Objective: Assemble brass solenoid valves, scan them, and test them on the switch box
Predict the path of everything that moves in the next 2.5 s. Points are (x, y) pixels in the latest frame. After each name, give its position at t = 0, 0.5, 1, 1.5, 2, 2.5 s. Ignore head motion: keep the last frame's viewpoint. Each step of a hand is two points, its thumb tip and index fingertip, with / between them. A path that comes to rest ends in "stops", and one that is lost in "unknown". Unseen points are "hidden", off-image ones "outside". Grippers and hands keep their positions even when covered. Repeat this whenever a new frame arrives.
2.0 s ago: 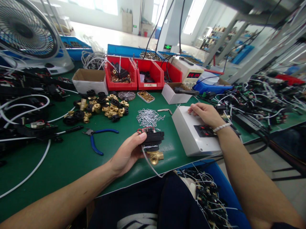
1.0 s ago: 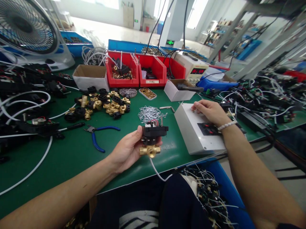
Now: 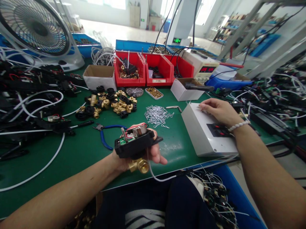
black actuator and brass valve assembly: (137, 146) (141, 144) (144, 143) (155, 136) (157, 139) (160, 139)
left hand: (150, 127)/(154, 140) (145, 125)/(156, 139) (145, 126)/(161, 135) (148, 122)/(158, 124) (156, 125)/(159, 129) (155, 126)/(162, 128)
right hand: (196, 105)/(200, 108) (198, 103)/(201, 108) (198, 102)/(201, 108) (198, 104)/(200, 107) (201, 108)/(201, 103) (188, 189)/(180, 185)

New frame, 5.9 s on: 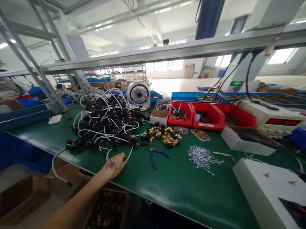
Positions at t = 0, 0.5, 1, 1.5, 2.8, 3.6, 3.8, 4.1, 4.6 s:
black actuator with white cable: (133, 141) (140, 148) (203, 173) (179, 162) (186, 164) (170, 161) (175, 167) (194, 182) (232, 214)
left hand: (129, 159)/(127, 159) (154, 156)/(149, 162) (195, 158)/(195, 168) (173, 215)/(162, 223) outside (177, 161)/(167, 158) (183, 169)/(173, 159) (193, 182)/(195, 171) (212, 210)/(233, 221)

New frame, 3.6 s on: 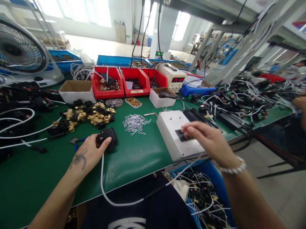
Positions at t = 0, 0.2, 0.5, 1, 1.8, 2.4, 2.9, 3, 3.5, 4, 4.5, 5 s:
black actuator with white cable: (107, 139) (113, 143) (125, 150) (144, 165) (141, 180) (143, 180) (137, 179) (137, 179) (136, 181) (137, 180) (128, 171) (123, 158)
left hand: (110, 137)/(102, 138) (117, 142)/(108, 136) (122, 152)/(120, 142) (133, 172)/(145, 174) (149, 201)/(136, 157) (149, 194)/(140, 164) (151, 201)/(134, 162) (152, 203)/(135, 162) (152, 208)/(133, 160) (136, 199)/(136, 163) (122, 155)/(125, 163) (106, 125)/(98, 121)
right hand: (185, 130)/(179, 130) (178, 115)/(174, 115) (175, 115)/(171, 119) (154, 186)/(150, 146) (162, 206)/(154, 152) (156, 169)/(147, 162) (158, 213)/(145, 156) (156, 213)/(145, 156) (157, 218)/(145, 157) (153, 223)/(150, 158) (122, 191)/(129, 155) (128, 161)/(131, 148)

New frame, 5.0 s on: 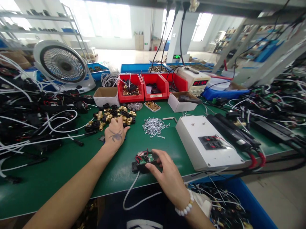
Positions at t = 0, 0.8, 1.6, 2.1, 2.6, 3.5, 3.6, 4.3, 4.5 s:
brass valve with black collar: hidden (166, 166) (166, 184) (169, 182) (165, 184) (164, 183) (166, 182) (171, 179) (174, 182)
left hand: (128, 127)/(121, 123) (167, 172)/(163, 157) (155, 166)/(160, 174) (152, 172)/(162, 172) (150, 174)/(157, 177) (150, 170)/(156, 174) (151, 170)/(158, 174) (150, 166)/(148, 151) (152, 164)/(150, 148)
right hand: (149, 163)/(151, 151) (168, 184)/(163, 161) (158, 194)/(165, 171) (163, 195)/(168, 168) (161, 199)/(162, 172) (162, 201)/(163, 173) (164, 200)/(163, 172) (174, 195)/(167, 167) (176, 198)/(171, 169)

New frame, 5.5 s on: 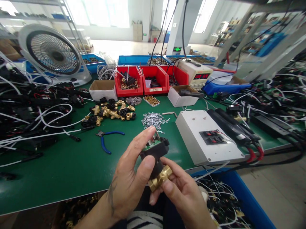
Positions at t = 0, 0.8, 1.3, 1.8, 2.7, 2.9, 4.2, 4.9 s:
black actuator with white cable: (155, 149) (166, 154) (148, 148) (143, 148) (151, 153) (151, 154) (148, 146) (146, 146)
brass valve with black collar: (160, 176) (175, 179) (156, 162) (149, 160) (160, 173) (159, 175) (153, 159) (152, 158)
dark rubber mallet: (189, 92) (189, 92) (189, 92) (189, 92) (189, 92) (189, 92) (186, 91) (199, 117)
small metal retaining pin: hidden hidden hidden (160, 130) (155, 157) (154, 159) (151, 148) (149, 149)
left hand: (152, 155)/(154, 131) (167, 183)/(159, 147) (154, 167)/(145, 144) (147, 163)/(139, 143) (158, 177)/(147, 144) (157, 177)/(148, 144) (153, 162)/(145, 138) (151, 162)/(144, 138)
right hand: (164, 178)/(156, 159) (195, 149)/(170, 137) (171, 131)/(170, 127) (159, 137)/(157, 135) (161, 153)/(155, 154) (160, 154)/(154, 157) (185, 89)/(188, 92) (200, 154)/(198, 161)

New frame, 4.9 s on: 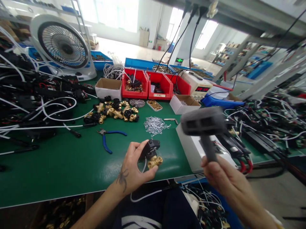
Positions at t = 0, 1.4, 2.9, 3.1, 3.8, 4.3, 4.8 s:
dark rubber mallet: (204, 127) (226, 121) (214, 114) (169, 148) (167, 149) (190, 136) (204, 134)
right hand: (205, 161)/(200, 168) (214, 156)/(208, 172) (204, 147)/(190, 154) (192, 164)/(199, 178) (191, 163)/(200, 180) (198, 159)/(204, 176) (203, 160)/(207, 182)

